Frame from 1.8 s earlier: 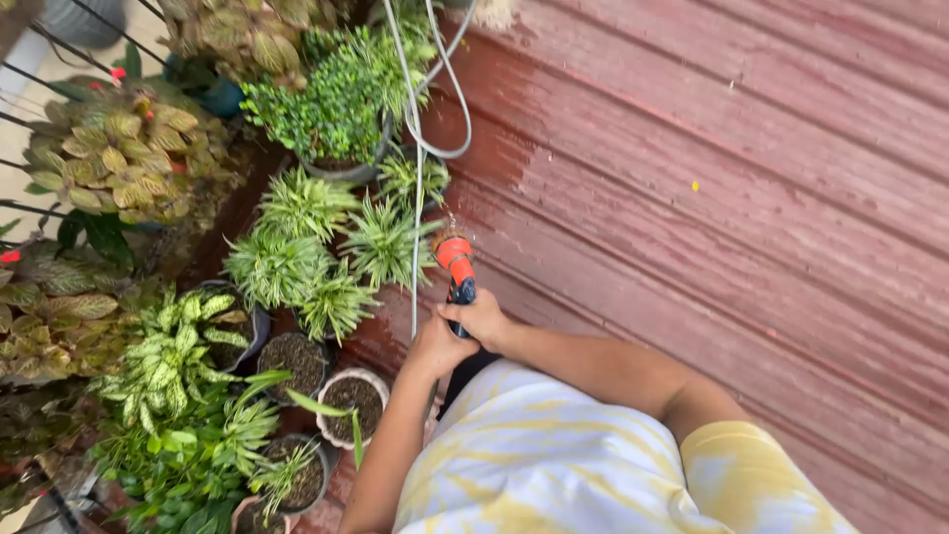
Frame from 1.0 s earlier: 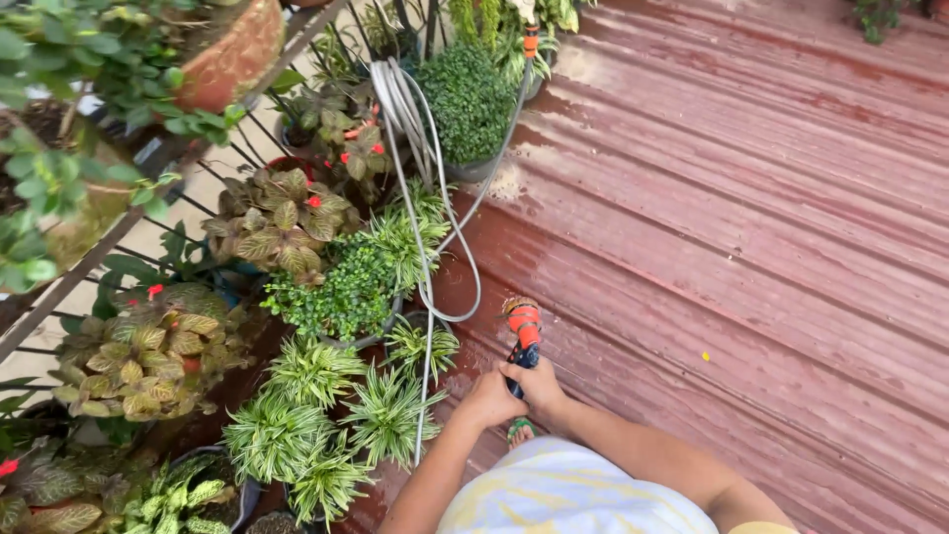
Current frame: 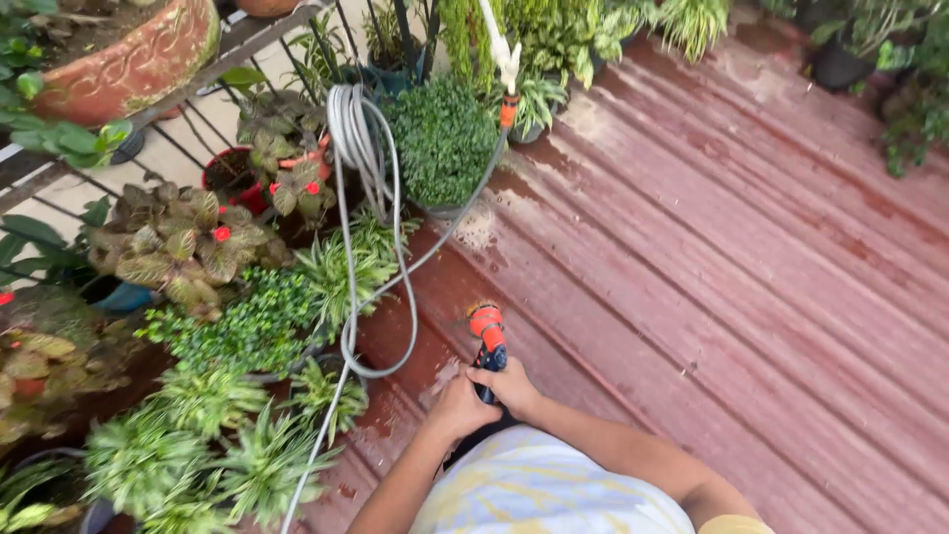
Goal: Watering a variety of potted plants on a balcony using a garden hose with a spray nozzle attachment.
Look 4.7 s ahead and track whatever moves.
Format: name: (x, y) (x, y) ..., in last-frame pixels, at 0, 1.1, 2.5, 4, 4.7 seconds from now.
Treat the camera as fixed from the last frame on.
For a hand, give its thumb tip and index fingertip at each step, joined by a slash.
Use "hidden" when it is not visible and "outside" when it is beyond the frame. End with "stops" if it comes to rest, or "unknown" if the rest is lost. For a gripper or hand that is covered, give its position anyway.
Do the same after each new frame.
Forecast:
orange and black garden hose spray nozzle: (491, 341) (556, 122) (550, 172) (553, 181) (544, 196)
left hand: (498, 410)/(473, 382) (598, 173)/(549, 161) (602, 209)/(554, 210) (610, 215)/(567, 218) (605, 224)/(562, 225)
right hand: (465, 367)/(475, 370) (541, 159)/(552, 153) (563, 221)/(564, 211) (568, 228)/(562, 216) (559, 246)/(547, 229)

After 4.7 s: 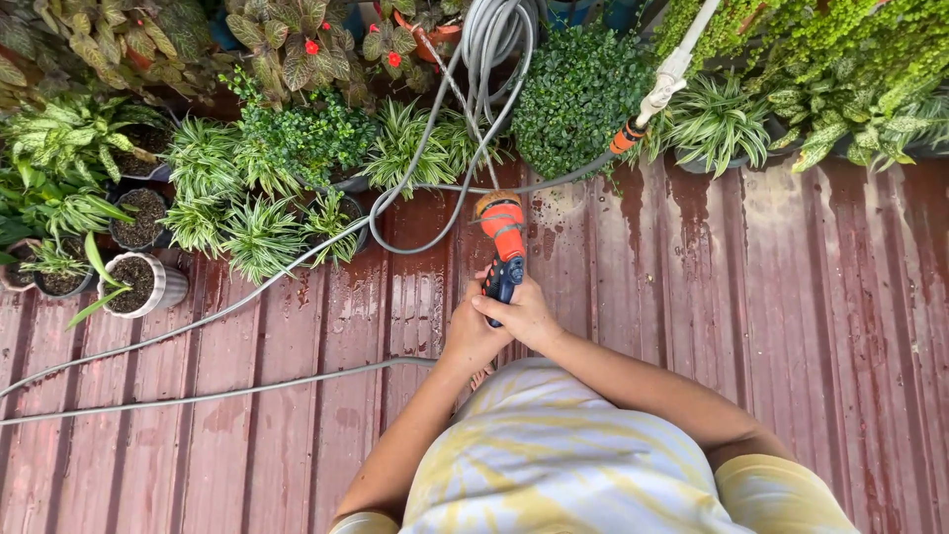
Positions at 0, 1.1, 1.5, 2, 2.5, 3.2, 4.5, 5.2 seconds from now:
orange and black garden hose spray nozzle: (506, 248) (548, 256) (564, 253) (578, 257) (542, 255) (552, 260) (548, 257) (572, 253)
left hand: (521, 322)/(497, 285) (542, 329)/(526, 289) (552, 329)/(537, 289) (559, 329)/(547, 290) (536, 328)/(518, 295) (537, 333)/(524, 297) (542, 331)/(523, 293) (550, 331)/(542, 288)
right hand: (471, 299)/(484, 276) (493, 294)/(506, 290) (505, 289)/(519, 283) (519, 287)/(532, 280) (493, 293)/(507, 282) (502, 295)/(511, 290) (496, 295)/(509, 284) (514, 288)/(528, 277)

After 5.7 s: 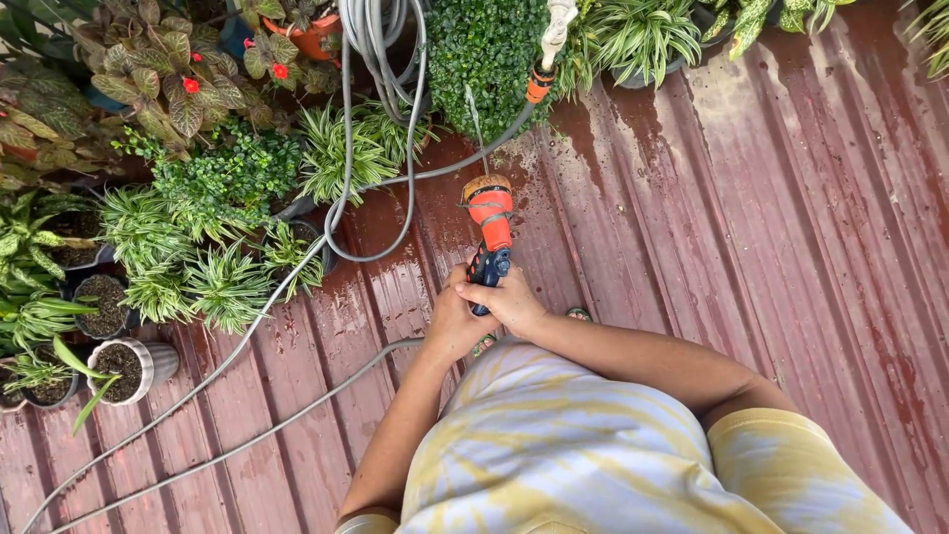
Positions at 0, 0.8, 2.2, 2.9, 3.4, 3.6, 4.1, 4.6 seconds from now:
orange and black garden hose spray nozzle: (492, 233) (602, 207) (501, 195) (502, 218) (508, 226) (517, 225) (502, 224) (524, 233)
left hand: (504, 313)/(480, 276) (593, 292)/(576, 236) (514, 273)/(489, 240) (516, 295)/(490, 259) (524, 304)/(495, 263) (524, 303)/(500, 262) (513, 301)/(489, 258) (525, 310)/(506, 277)
right hand: (453, 284)/(465, 268) (540, 248)/(554, 230) (460, 245)/(472, 229) (465, 265)/(478, 257) (469, 270)/(484, 260) (474, 268)/(491, 259) (458, 268)/(473, 254) (489, 276)/(501, 264)

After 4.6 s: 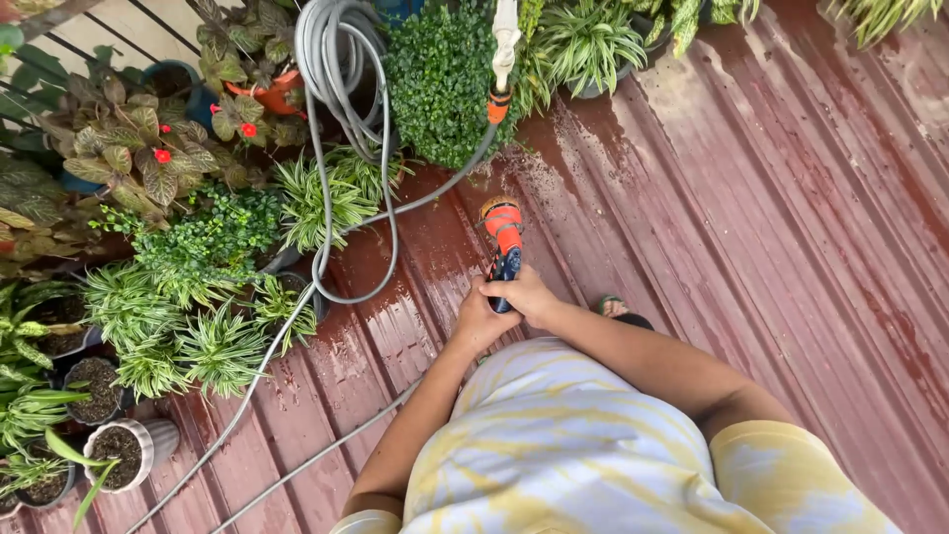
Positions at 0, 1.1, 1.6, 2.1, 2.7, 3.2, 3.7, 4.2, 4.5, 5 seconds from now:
orange and black garden hose spray nozzle: (507, 243) outside (650, 60) (666, 29) outside outside outside (634, 45) (629, 45) (631, 66)
left hand: (520, 317)/(496, 289) (853, 65)/(786, 22) (697, 135)/(658, 114) (715, 95)/(674, 88) (778, 54)/(721, 59) (786, 12)/(720, 8) (768, 29)/(709, 27) (706, 73)/(662, 84) (702, 78)/(658, 91) (706, 84)/(662, 103)
right hand: (480, 291)/(489, 278) (765, 35)/(781, 22) (638, 135)/(643, 114) (665, 97)/(665, 74) (720, 53)/(714, 44) (707, 31)/(703, 10) (691, 51)/(695, 34) (654, 95)/(664, 89) (650, 101)/(654, 93) (655, 114)/(661, 109)

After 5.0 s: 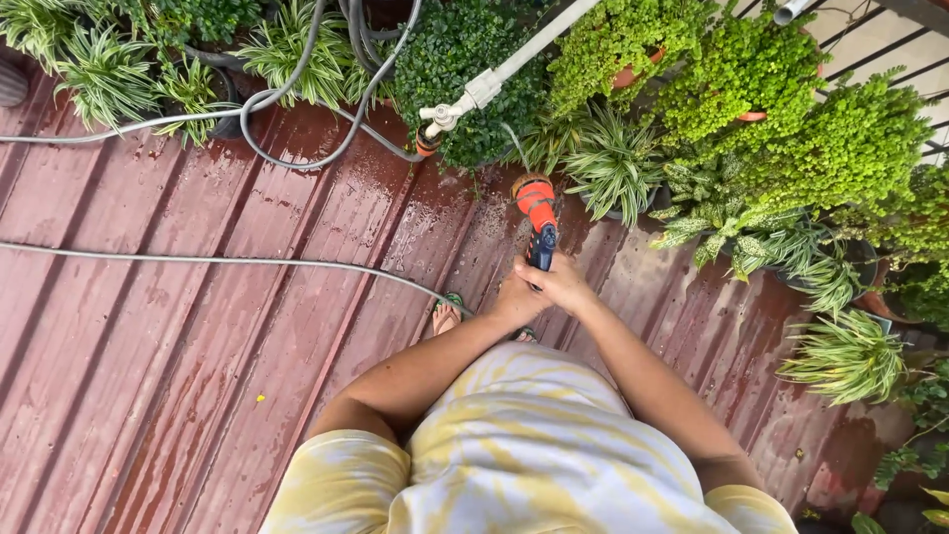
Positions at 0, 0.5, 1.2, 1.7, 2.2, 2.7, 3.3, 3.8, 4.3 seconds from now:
orange and black garden hose spray nozzle: (540, 218) (538, 225) (561, 227) (545, 205) (554, 216) (585, 238) (584, 245) stops
left hand: (561, 290)/(536, 267) (566, 294)/(541, 272) (578, 303)/(555, 276) (573, 281)/(551, 252) (576, 291)/(556, 263) (583, 313)/(566, 284) (576, 320)/(563, 290) stops
right hand: (513, 270)/(531, 270) (519, 275)/(533, 277) (531, 272)/(547, 278) (528, 261)/(545, 255) (531, 267)/(547, 272) (549, 278)/(566, 278) (550, 279)/(562, 283) stops

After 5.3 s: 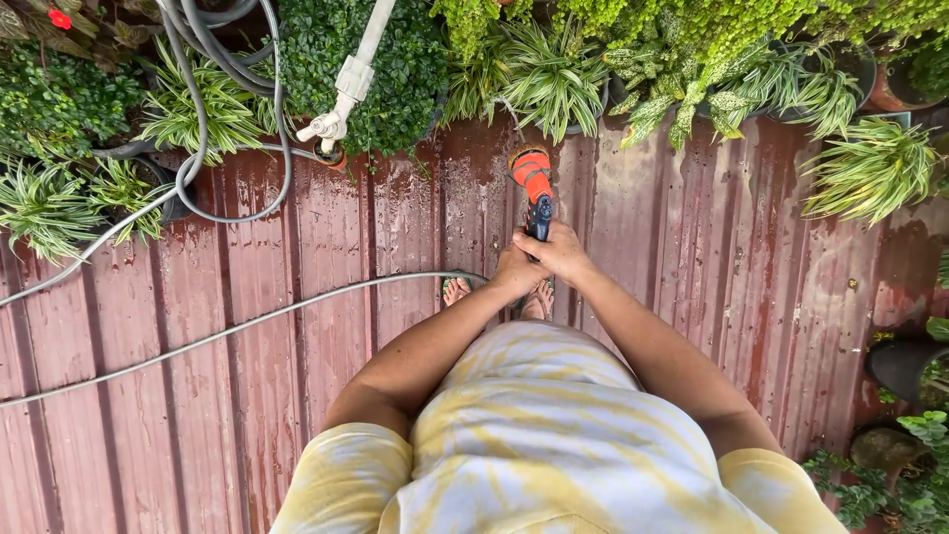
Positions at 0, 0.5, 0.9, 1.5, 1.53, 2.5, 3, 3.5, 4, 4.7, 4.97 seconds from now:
orange and black garden hose spray nozzle: (535, 188) (543, 192) (584, 205) (583, 195) (584, 193) (585, 203) (576, 204) (592, 212) (567, 205) (579, 213) (566, 209)
left hand: (555, 265)/(533, 241) (559, 266)/(540, 246) (578, 281)/(564, 256) (582, 273)/(568, 251) (582, 272)/(569, 250) (582, 281)/(570, 254) (579, 280)/(564, 256) (583, 287)/(569, 262) (570, 282)/(556, 257) (580, 287)/(565, 259) (568, 285)/(552, 257)
right hand: (515, 237)/(528, 236) (519, 237)/(533, 237) (545, 244)/(558, 247) (545, 235)/(557, 238) (545, 234)/(557, 237) (545, 241)/(558, 242) (539, 243)/(552, 244) (552, 246)/(565, 249) (531, 245)/(547, 244) (542, 249)/(556, 249) (535, 244)/(550, 245)

